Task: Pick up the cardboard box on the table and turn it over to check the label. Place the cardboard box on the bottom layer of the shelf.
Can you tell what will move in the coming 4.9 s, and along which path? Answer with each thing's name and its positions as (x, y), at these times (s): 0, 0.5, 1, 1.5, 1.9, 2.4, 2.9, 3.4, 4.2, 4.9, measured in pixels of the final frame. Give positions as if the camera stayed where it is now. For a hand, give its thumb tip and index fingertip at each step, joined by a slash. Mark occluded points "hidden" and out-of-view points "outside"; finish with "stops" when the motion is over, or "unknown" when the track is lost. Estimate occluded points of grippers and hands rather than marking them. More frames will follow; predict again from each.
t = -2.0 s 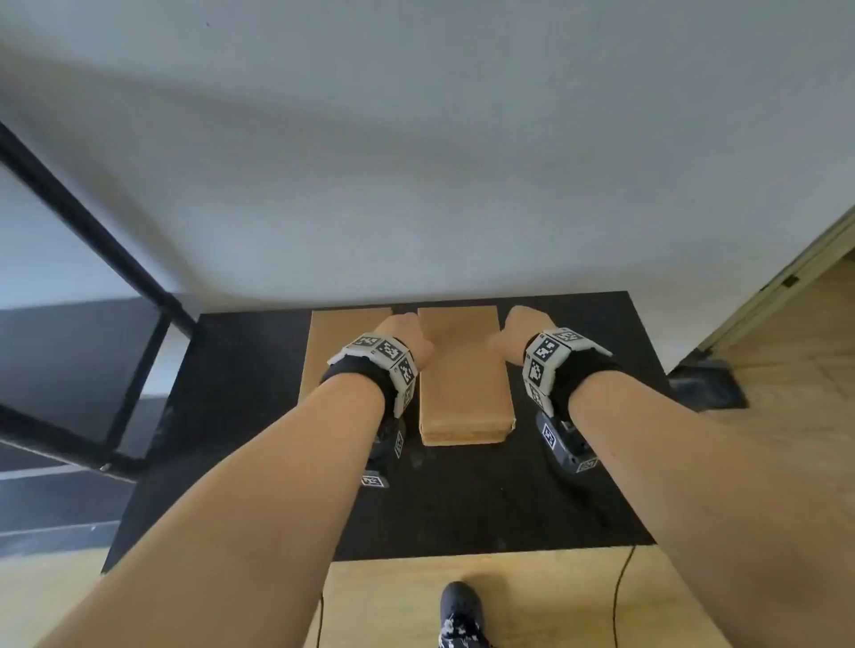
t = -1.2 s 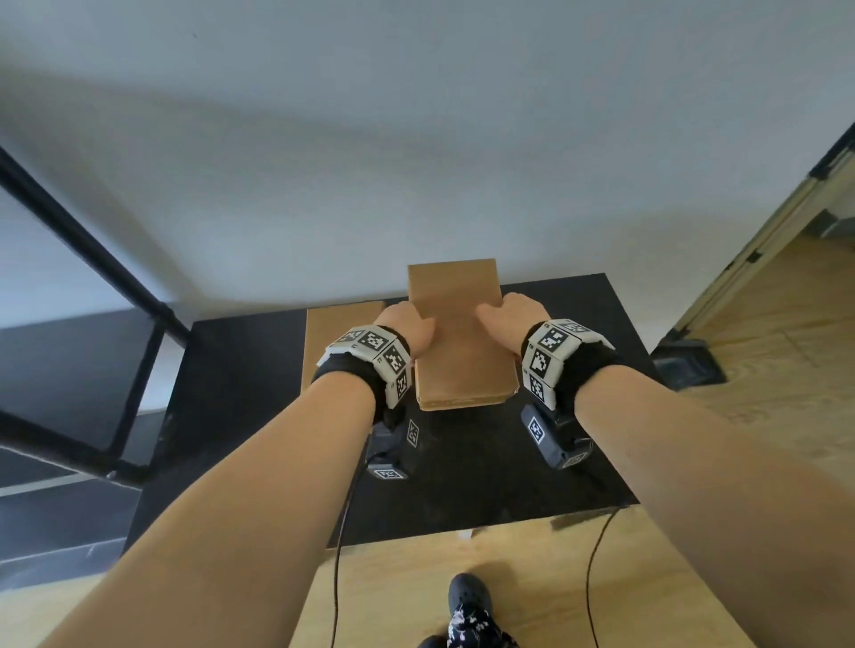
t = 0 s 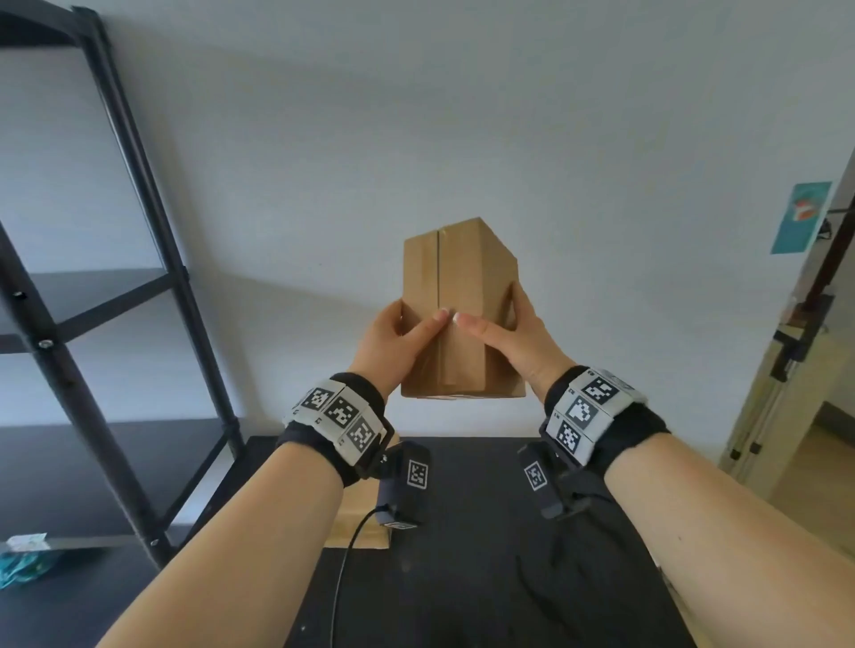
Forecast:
brown cardboard box with shipping label: (461, 310) (453, 309) (434, 307) (445, 297) (450, 293) (455, 288) (449, 308) (198, 376) outside (56, 457)
left hand: (446, 309)/(431, 310) (422, 282)/(423, 323) (430, 317)/(388, 313) (422, 302)/(409, 302) (427, 304)/(416, 285) (433, 301)/(423, 281) (426, 323)/(413, 304) (148, 407)/(152, 387) outside (9, 464)/(21, 469)
right hand: (451, 314)/(494, 283) (476, 294)/(470, 290) (451, 300)/(477, 284) (464, 320)/(472, 281) (471, 313)/(475, 277) (477, 308)/(484, 273) (474, 321)/(478, 289) (216, 390)/(237, 344) outside (49, 456)/(75, 451)

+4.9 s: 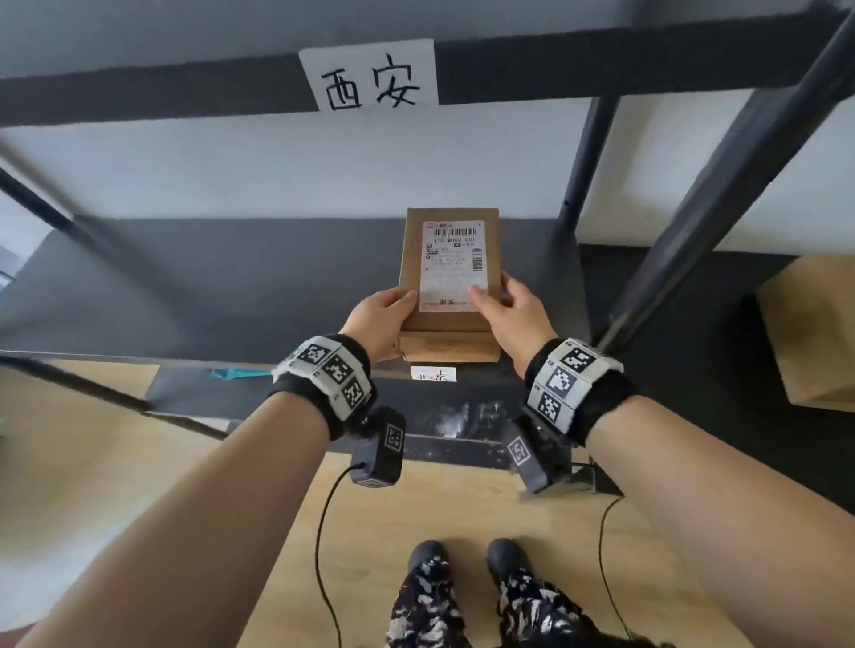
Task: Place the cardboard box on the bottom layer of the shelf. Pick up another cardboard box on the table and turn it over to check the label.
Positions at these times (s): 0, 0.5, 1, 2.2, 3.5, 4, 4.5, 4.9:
brown cardboard box with shipping label: (452, 282) (440, 271) (441, 266) (447, 227) stops
brown cardboard box with shipping label: (815, 330) (815, 330) (815, 330) (815, 330) (815, 330) (815, 330) (831, 332) outside
left hand: (415, 292)/(430, 299) (403, 274)/(412, 286) (404, 267)/(411, 278) (410, 225)/(419, 242) (719, 374)/(735, 377) outside outside/(817, 324) outside
right hand: (469, 286)/(473, 274) (455, 267)/(460, 261) (460, 258)/(462, 255) (461, 218)/(466, 219) (796, 370)/(766, 366) outside outside outside

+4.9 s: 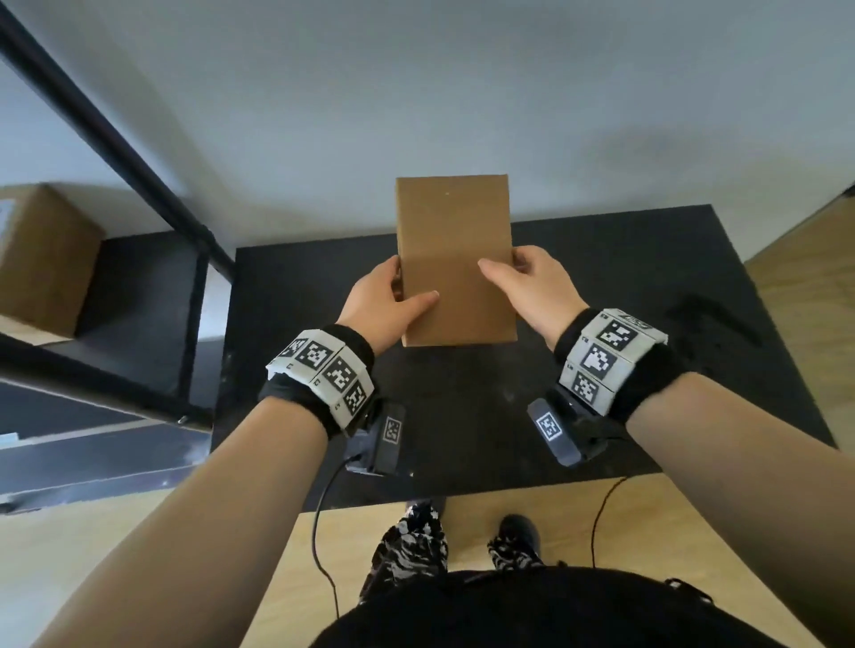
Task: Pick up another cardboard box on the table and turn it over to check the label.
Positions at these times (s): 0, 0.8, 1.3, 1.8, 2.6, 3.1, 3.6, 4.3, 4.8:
brown cardboard box with shipping label: (456, 261) (537, 112) (524, 161) (508, 148) (503, 199) (520, 107) (529, 116) (506, 133) (467, 161)
left hand: (437, 292)/(420, 265) (550, 28)/(464, 85) (493, 249)/(448, 141) (476, 168)/(422, 145) (492, 262)/(496, 55) (524, 131)/(429, 98) (517, 142)/(490, 111) (463, 112)/(433, 68) (387, 154)/(372, 95)
right hand: (476, 253)/(489, 256) (662, 68)/(615, 84) (633, 89)/(590, 121) (574, 139)/(571, 100) (555, 262)/(554, 79) (582, 121)/(690, 46) (560, 133)/(627, 64) (523, 100)/(607, 54) (455, 139)/(563, 76)

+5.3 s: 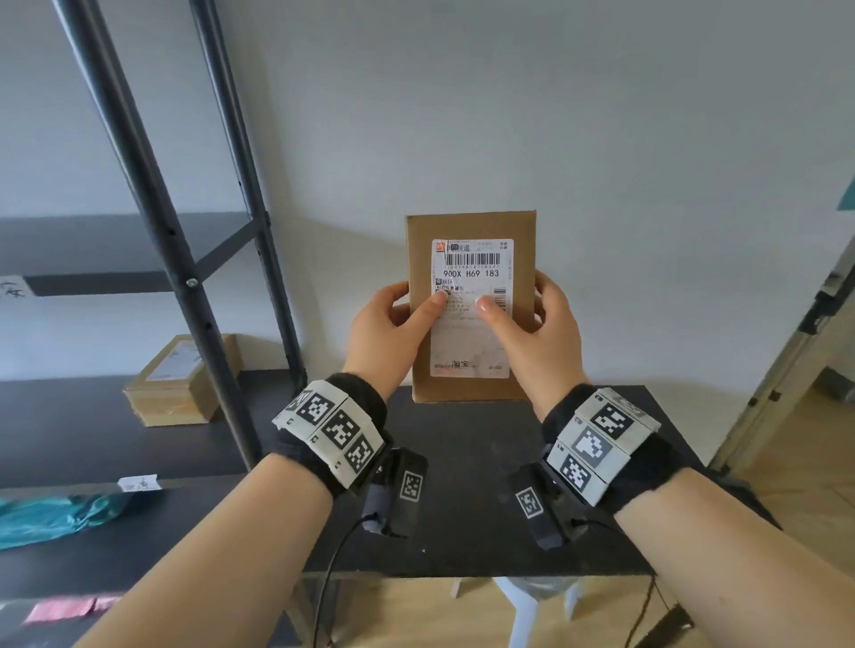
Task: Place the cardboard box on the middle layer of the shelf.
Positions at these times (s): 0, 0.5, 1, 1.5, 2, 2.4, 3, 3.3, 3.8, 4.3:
brown cardboard box with shipping label: (472, 306) (225, 248) outside outside (10, 201) (26, 204) (61, 194) stops
left hand: (442, 291)/(421, 276) (156, 253)/(142, 196) outside outside outside outside/(23, 169) (24, 180)/(39, 181) stops
right hand: (480, 295)/(515, 269) (243, 229)/(290, 188) outside outside/(37, 133) (11, 162)/(54, 181) (0, 180)/(50, 184) (28, 167)/(80, 177) (29, 171)/(84, 182) (48, 186)/(74, 177) (51, 186)/(88, 185)

